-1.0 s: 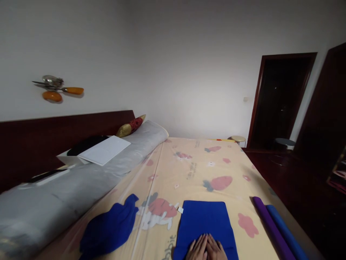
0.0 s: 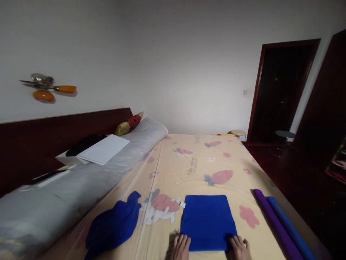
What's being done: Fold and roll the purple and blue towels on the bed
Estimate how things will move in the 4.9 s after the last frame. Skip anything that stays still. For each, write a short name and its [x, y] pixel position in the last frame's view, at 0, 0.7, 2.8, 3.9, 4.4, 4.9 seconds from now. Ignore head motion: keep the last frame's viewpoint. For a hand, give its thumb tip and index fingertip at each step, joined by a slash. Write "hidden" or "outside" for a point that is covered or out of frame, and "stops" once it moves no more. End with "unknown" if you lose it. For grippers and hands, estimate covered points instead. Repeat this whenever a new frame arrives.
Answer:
left hand: [181, 253]/[191, 238] [205, 249]/[211, 240] [187, 253]/[196, 240] [205, 238]/[209, 226] [203, 235]/[206, 226] [196, 231]/[196, 222]
right hand: [232, 248]/[227, 240] [215, 253]/[209, 242] [226, 249]/[221, 239] [207, 243]/[202, 230] [213, 242]/[207, 228] [218, 233]/[213, 227]

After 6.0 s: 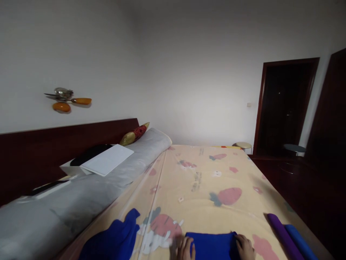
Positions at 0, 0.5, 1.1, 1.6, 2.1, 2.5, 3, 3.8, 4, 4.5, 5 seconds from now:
blue towel with white tag: [212, 247] [211, 248] [212, 247] [213, 250] [213, 253] [213, 257] [214, 259] [214, 257] [212, 258] [213, 253] [214, 259]
right hand: [236, 240]/[234, 237] [238, 238]/[235, 236] [234, 246]/[227, 233] unknown

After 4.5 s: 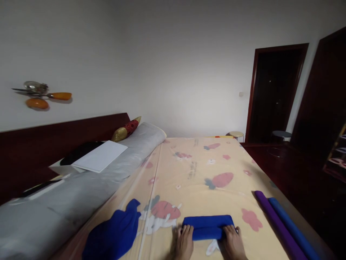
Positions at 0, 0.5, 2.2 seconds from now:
blue towel with white tag: [208, 227] [209, 232] [225, 235]
left hand: [189, 241]/[193, 229] [204, 244]/[205, 223] unknown
right hand: [227, 240]/[222, 231] [211, 243]/[211, 225] [224, 229]/[222, 217]

